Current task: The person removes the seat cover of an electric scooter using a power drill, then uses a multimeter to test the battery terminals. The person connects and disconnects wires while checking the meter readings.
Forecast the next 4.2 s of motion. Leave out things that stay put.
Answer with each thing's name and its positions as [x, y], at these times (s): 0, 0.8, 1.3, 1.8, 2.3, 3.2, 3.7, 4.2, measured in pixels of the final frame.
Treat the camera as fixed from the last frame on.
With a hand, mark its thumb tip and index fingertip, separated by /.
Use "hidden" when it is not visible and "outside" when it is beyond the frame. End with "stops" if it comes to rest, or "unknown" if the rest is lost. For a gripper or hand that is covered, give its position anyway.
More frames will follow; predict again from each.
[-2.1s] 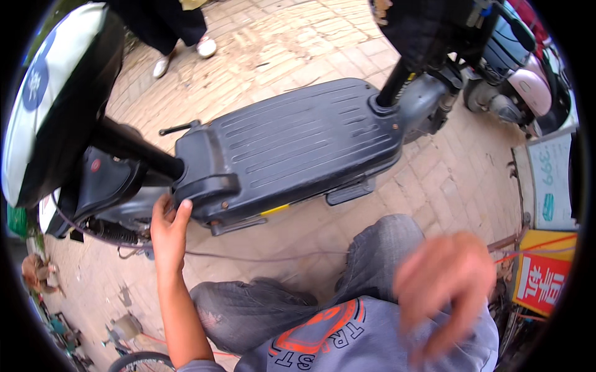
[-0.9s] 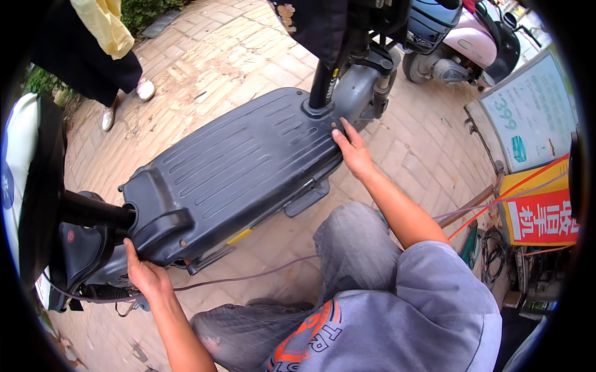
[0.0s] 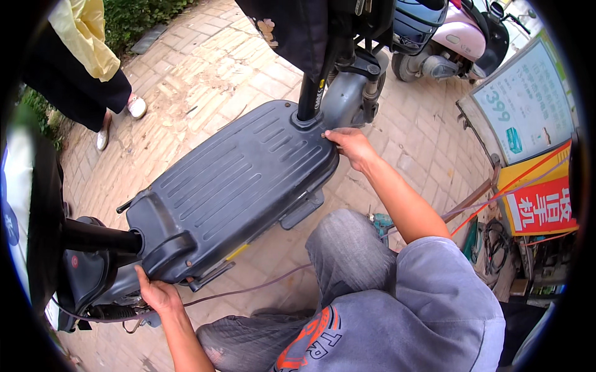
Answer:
dark grey ribbed scooter deck cover: [237, 188] [230, 179] [221, 176] [212, 168] [221, 199] [405, 159] [422, 169] [412, 169]
left hand: [135, 266]/[142, 256] [133, 267]/[142, 257] [135, 268]/[146, 254] [138, 267]/[145, 255] [135, 267]/[142, 258] [325, 212]/[342, 226] [395, 189]/[389, 206] [383, 184]/[362, 168]
right hand: [327, 133]/[325, 136] [321, 109]/[323, 123] [338, 85]/[341, 91] [348, 42]/[353, 53] [415, 116]/[416, 123] [499, 183]/[485, 172] [446, 194]/[427, 188] [430, 180]/[424, 178]

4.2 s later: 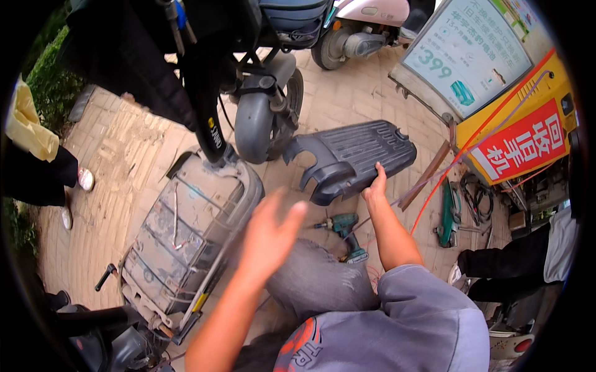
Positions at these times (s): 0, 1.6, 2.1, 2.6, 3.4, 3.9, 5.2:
left hand: [300, 207]/[280, 192] [228, 277]/[223, 274] [225, 272]/[220, 271] [235, 297]/[232, 296] [253, 306]/[247, 298] outside [312, 276]/[281, 265]

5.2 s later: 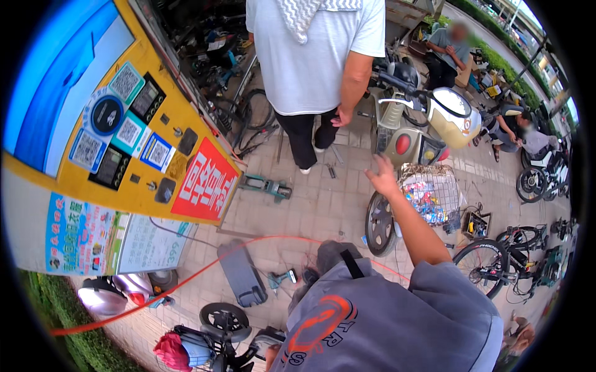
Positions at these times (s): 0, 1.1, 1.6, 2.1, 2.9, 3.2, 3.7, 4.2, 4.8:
grey-blue analog battery tester: hidden hidden hidden hidden outside outside outside outside [219, 0]
left hand: [281, 343]/[281, 344] [268, 163]/[266, 169] [253, 84]/[252, 90] [241, 70]/[240, 75] [230, 38]/[230, 42] [230, 35]/[230, 40] [232, 34]/[232, 39] [237, 33]/[237, 39] [238, 2]/[229, 14]
right hand: [366, 173]/[374, 157] [349, 62]/[352, 58] [296, 19]/[299, 17] [275, 8]/[276, 10] outside outside outside outside [223, 0]/[218, 6]

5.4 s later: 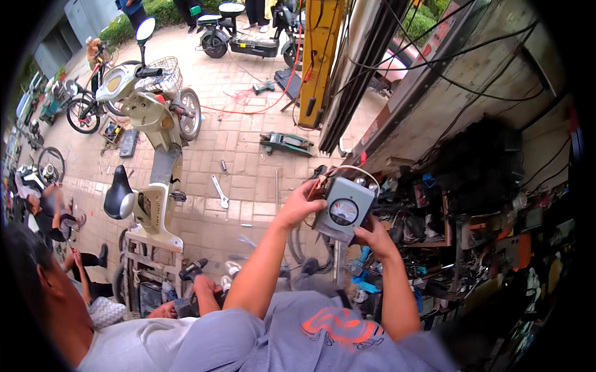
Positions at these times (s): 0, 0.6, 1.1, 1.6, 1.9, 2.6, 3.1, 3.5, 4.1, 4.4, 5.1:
grey-blue analog battery tester: [345, 210] [266, 137] [263, 71] [276, 43] [265, 26] [268, 23] [274, 31] stops
red test probe with lead: [321, 181] [239, 123] [209, 41] [183, 45] [202, 37] [248, 44] [261, 44] [262, 42] [266, 44] stops
left hand: [326, 205]/[327, 182] [238, 121]/[240, 126] [210, 38]/[214, 40] [182, 45]/[184, 45] [203, 37]/[203, 38] [248, 43]/[250, 44] [260, 44]/[263, 43] [263, 41]/[265, 43] [267, 43]/[268, 46] stops
right hand: [354, 230]/[355, 214] [272, 141]/[282, 138] [267, 73]/[270, 83] [277, 48]/[276, 54] [265, 31]/[271, 35] [268, 29]/[276, 28] [275, 35]/[283, 32] stops

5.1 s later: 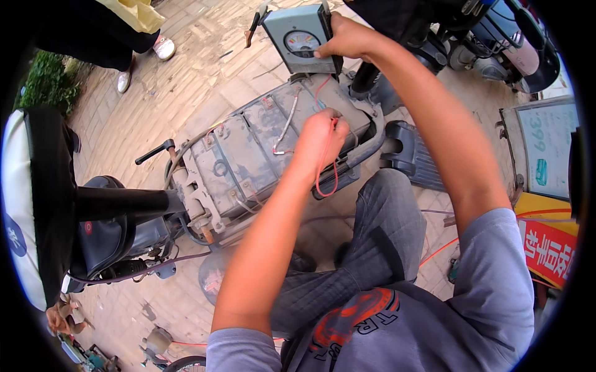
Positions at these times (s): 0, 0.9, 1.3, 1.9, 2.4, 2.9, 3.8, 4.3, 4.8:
grey-blue analog battery tester: [301, 41] [304, 41] [304, 42] [306, 38] [362, 79] [363, 87] [357, 87] [346, 84] [293, 59]
red test probe with lead: [335, 121] [340, 117] [339, 117] [300, 100] [267, 80] [274, 79] [274, 74] [251, 81] [238, 154]
left hand: [345, 120]/[340, 119] [348, 118]/[342, 119] [348, 117]/[341, 119] [311, 104]/[311, 110] [280, 78]/[283, 85] [288, 78]/[290, 84] [289, 77]/[289, 86] [264, 83]/[267, 89] [255, 150]/[262, 147]
right hand: [315, 52]/[324, 30] [320, 53]/[314, 34] [320, 53]/[313, 34] [318, 49]/[324, 27] [367, 99]/[387, 74] [369, 108]/[389, 86] [366, 108]/[379, 72] [349, 108]/[368, 70] [297, 79]/[313, 57]

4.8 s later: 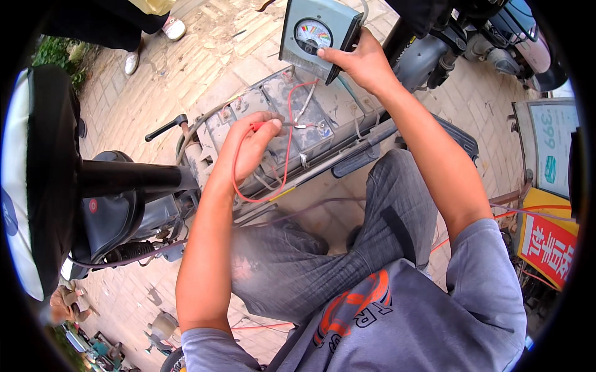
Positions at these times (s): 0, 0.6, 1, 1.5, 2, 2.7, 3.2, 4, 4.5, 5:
grey-blue analog battery tester: [317, 33] [349, 68] [357, 73] [360, 77] [361, 76] [281, 57] [267, 60] [260, 60] [262, 58] [303, 93]
red test probe with lead: [258, 126] [250, 88] [259, 77] [264, 75] [263, 75] [202, 162] [214, 169] [235, 165] [236, 164] [195, 126]
left hand: [277, 121]/[282, 120] [266, 81]/[272, 81] [274, 73]/[277, 77] [279, 71]/[282, 77] [278, 71]/[281, 79] [219, 155]/[226, 151] [231, 163]/[237, 160] [250, 163]/[252, 161] [251, 162]/[252, 161] [207, 118]/[212, 117]
right hand: [321, 52]/[336, 33] [360, 86]/[373, 61] [366, 94]/[380, 67] [370, 100]/[377, 66] [370, 98]/[379, 66] [285, 75]/[300, 54] [272, 77]/[287, 53] [267, 78]/[275, 51] [269, 76]/[278, 50] [308, 116]/[319, 87]

